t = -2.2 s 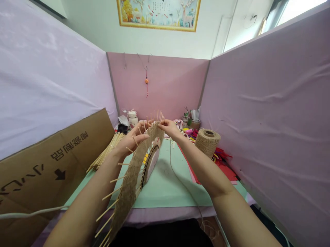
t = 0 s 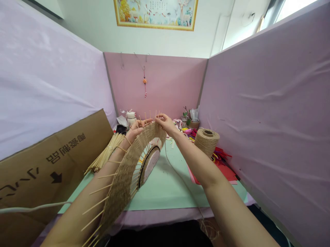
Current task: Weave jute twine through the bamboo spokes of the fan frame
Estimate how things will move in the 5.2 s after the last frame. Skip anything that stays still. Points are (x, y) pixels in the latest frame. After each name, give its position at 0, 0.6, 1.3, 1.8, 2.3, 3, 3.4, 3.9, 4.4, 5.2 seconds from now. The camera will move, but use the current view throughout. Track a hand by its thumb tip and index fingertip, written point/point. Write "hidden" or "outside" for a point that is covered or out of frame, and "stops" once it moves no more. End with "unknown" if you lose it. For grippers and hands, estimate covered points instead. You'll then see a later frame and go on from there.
woven bamboo fan frame: (136, 165) (138, 144) (159, 114) (148, 123) (154, 138) (155, 139) (160, 142) (156, 140) (155, 139) (155, 138)
jute twine strand: (170, 163) (177, 164) (188, 164) (175, 173) (173, 181) (181, 185) (207, 190) (207, 197) (212, 207) (214, 197)
left hand: (144, 128)/(143, 127) (113, 138)/(124, 130) (128, 109)/(124, 104) (125, 96)/(127, 104) (144, 120)/(145, 114) (167, 126)/(168, 122) (169, 126)/(169, 124) (170, 126)/(170, 122) (177, 132)/(173, 120) (182, 136)/(184, 137)
right hand: (155, 119)/(156, 117) (150, 102)/(154, 104) (160, 85)/(164, 90) (158, 110)/(160, 106) (167, 133)/(168, 126) (177, 137)/(177, 133) (190, 124)/(187, 126) (190, 144)/(186, 145) (190, 148)/(186, 148) (201, 145)/(197, 145)

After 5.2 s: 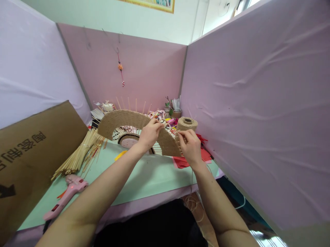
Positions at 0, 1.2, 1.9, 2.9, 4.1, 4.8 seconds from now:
woven bamboo fan frame: (135, 130) (139, 128) (140, 129) (136, 130) (142, 129) (145, 128)
jute twine strand: (192, 178) (193, 187) (196, 187) (193, 194) (193, 203) (195, 205)
left hand: (163, 126)/(165, 128) (169, 134)/(172, 121) (167, 136)/(174, 129) (175, 138)/(174, 137) (179, 138)/(174, 137) (178, 154)/(185, 147)
right hand: (180, 133)/(177, 134) (176, 141)/(172, 139) (184, 147)/(180, 146) (179, 154)/(175, 150) (181, 161)/(178, 157) (182, 161)/(178, 159)

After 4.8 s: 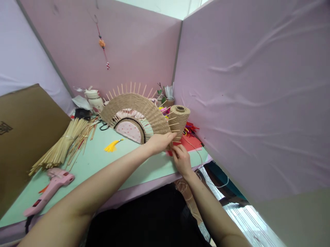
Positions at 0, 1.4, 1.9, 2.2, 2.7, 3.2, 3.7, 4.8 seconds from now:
woven bamboo fan frame: (134, 117) (136, 117) (135, 117) (136, 118) (138, 121) (139, 123) stops
jute twine strand: (185, 189) (187, 191) (187, 191) (192, 175) (187, 177) (168, 160) (175, 157) (166, 175)
left hand: (169, 143)/(177, 136) (172, 148)/(175, 146) (174, 146)/(175, 146) (171, 147)/(176, 145) (162, 149)/(165, 151) (166, 149)/(168, 151) (165, 150)/(168, 151) (165, 151)/(167, 151)
right hand: (173, 149)/(169, 147) (176, 157)/(173, 156) (179, 156)/(177, 156) (171, 157)/(168, 156) (167, 162)/(166, 164) (171, 163)/(169, 165) (181, 156)/(180, 158) (175, 124)/(176, 122)

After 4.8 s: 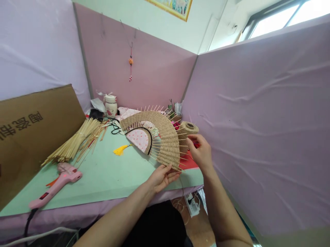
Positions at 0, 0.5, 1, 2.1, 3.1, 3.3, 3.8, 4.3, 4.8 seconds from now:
woven bamboo fan frame: (152, 133) (151, 134) (151, 134) (139, 118) (138, 118) (138, 116) (136, 115) (131, 116) (130, 115)
jute twine strand: (183, 185) (178, 187) (174, 187) (186, 187) stops
left hand: (172, 164)/(175, 164) (172, 164)/(174, 163) (173, 163)/(173, 164) (139, 140)/(136, 134) (137, 140)/(135, 135) (136, 139)/(134, 136) (132, 140)/(130, 134) stops
right hand: (188, 139)/(187, 137) (159, 112)/(164, 111) (160, 107)/(162, 112) unknown

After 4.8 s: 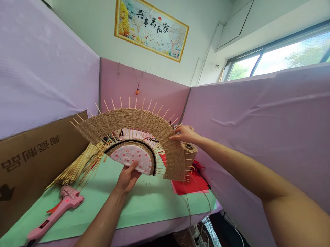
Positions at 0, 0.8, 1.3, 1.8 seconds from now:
left hand: (138, 161)/(135, 155) (139, 161)/(136, 154) (133, 162)/(132, 155) (131, 161)/(129, 153)
right hand: (170, 138)/(174, 138) (172, 135)/(179, 137) (180, 135)/(181, 130) (185, 137)/(184, 134)

